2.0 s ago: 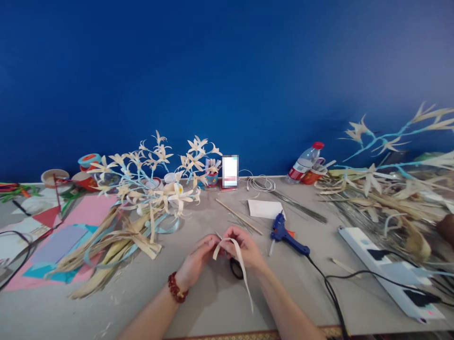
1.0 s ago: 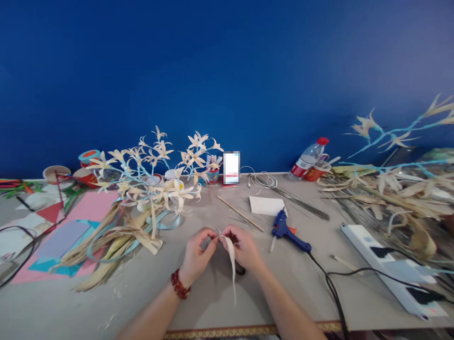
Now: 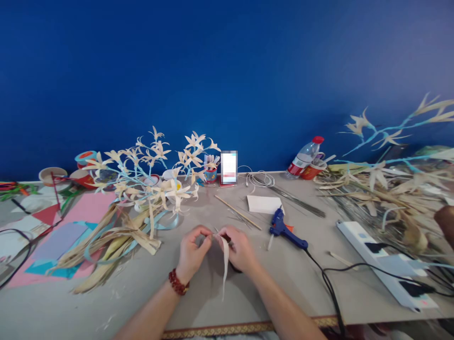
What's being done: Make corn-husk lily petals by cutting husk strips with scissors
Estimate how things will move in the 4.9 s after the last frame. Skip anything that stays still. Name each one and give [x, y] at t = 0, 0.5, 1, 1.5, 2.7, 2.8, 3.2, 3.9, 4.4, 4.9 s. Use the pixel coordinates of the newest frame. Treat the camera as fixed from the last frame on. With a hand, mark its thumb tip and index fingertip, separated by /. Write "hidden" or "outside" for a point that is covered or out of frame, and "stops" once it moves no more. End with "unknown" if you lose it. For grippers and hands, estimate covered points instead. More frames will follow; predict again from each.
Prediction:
long pale corn-husk strip: [226, 251] [227, 251] [227, 252] [227, 253] [227, 224] [227, 225] [235, 222] [232, 225] stops
left hand: [208, 234]/[210, 236] [208, 233]/[209, 235] [208, 234]/[211, 238] [211, 235]/[213, 238] [217, 238]/[217, 240] [217, 239]/[217, 241] [215, 238]/[217, 241] [217, 240]/[219, 240] [217, 240]/[220, 238] [217, 241]/[219, 242]
right hand: [219, 238]/[220, 242] [220, 238]/[221, 241] [221, 237]/[220, 241] [221, 239]/[220, 242] [221, 230]/[223, 236] [220, 232]/[222, 237] [229, 225]/[232, 232] [226, 229]/[229, 236] [228, 227]/[231, 234] [225, 229]/[228, 237]

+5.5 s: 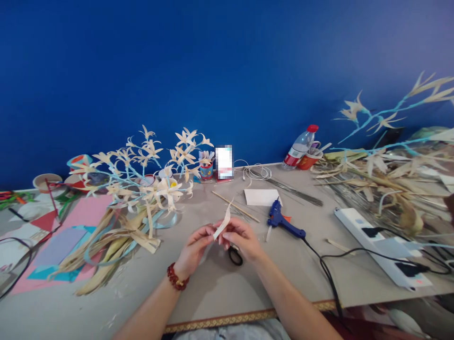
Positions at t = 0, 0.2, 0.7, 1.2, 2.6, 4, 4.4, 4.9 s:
long pale corn-husk strip: [226, 220] [233, 227] [233, 241] [234, 246] [232, 249] [225, 247] [228, 243] [225, 249]
right hand: [223, 233]/[217, 228] [221, 232]/[222, 233] [216, 234]/[219, 234] stops

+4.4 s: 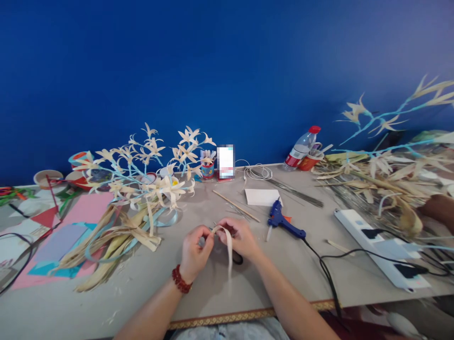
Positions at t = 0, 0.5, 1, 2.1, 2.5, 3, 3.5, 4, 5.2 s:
long pale corn-husk strip: [229, 242] [226, 248] [232, 245] [236, 240] [231, 240] [232, 238] [229, 226] [221, 226] [219, 224]

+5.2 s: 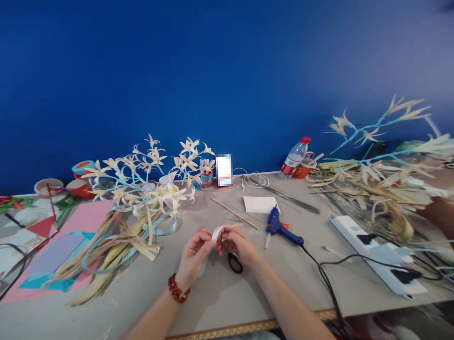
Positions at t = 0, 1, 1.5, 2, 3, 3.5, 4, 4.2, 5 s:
long pale corn-husk strip: [219, 230] [211, 224] [207, 223] [204, 224] [204, 224] [204, 224] [205, 224] [207, 226] [209, 228]
black-handled scissors: [233, 261] [230, 252] [237, 240] [219, 253] [221, 253] [222, 254] stops
left hand: [212, 240]/[212, 244] [211, 234]/[213, 235] [208, 233]/[209, 234] [205, 232]/[207, 236] [207, 234]/[207, 239] [208, 234]/[208, 240] [209, 235]/[208, 242] [211, 237]/[210, 243] [211, 239]/[211, 246]
right hand: [222, 233]/[220, 239] [236, 256]/[238, 248] [240, 244]/[243, 244] [223, 261]/[225, 258] [223, 264]/[229, 260] stops

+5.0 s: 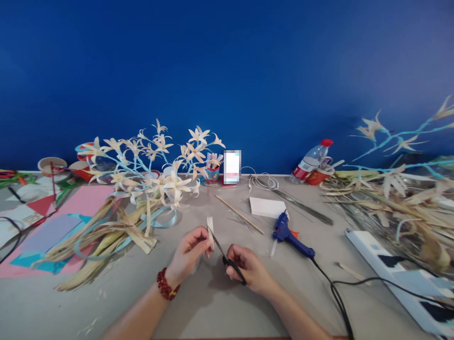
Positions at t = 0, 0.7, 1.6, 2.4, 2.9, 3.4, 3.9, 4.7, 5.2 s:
long pale corn-husk strip: [210, 227] [211, 228] [197, 220] stops
black-handled scissors: [226, 259] [227, 259] [239, 242] [241, 241] [227, 254] [227, 258] stops
small corn-husk petal piece: hidden hidden [226, 260] [222, 245] [207, 227] [210, 232] stops
left hand: [213, 239]/[211, 247] [213, 241]/[211, 248] [228, 262]/[223, 262] [225, 247]/[225, 251] [210, 233]/[211, 234] [213, 236]/[214, 237] [213, 235]/[213, 237] [212, 236]/[214, 241] [213, 237]/[215, 243]
right hand: [226, 271]/[233, 265] [228, 268]/[233, 265] [228, 260]/[236, 247] [229, 254]/[237, 245] [227, 268]/[232, 262] [225, 270]/[232, 264] stops

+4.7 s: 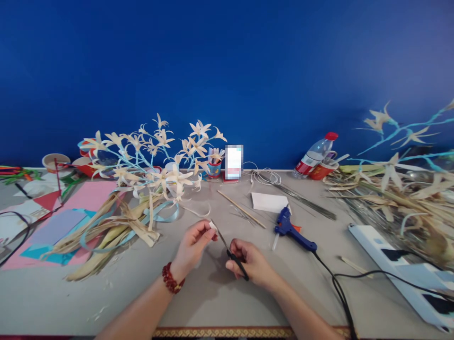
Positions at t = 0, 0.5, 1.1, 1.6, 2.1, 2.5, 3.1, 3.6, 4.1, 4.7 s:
black-handled scissors: [229, 251] [229, 251] [229, 253] [229, 253] [234, 244] [244, 239] [243, 237] [227, 250] stops
small corn-husk petal piece: [213, 226] [213, 227] [212, 227] [214, 230] [220, 239] [230, 254] [225, 240] [211, 226] stops
left hand: [214, 229]/[216, 234] [216, 230]/[217, 236] [215, 231]/[215, 241] [217, 232]/[216, 243] [222, 240]/[219, 250] [229, 252]/[227, 256] [228, 242]/[226, 245] [214, 230]/[214, 231] stops
right hand: [226, 264]/[236, 258] [225, 264]/[236, 259] [225, 264]/[236, 260] [226, 265]/[236, 260] [228, 258]/[238, 251] [231, 254]/[241, 241] [230, 252]/[238, 241] [225, 261]/[230, 257] stops

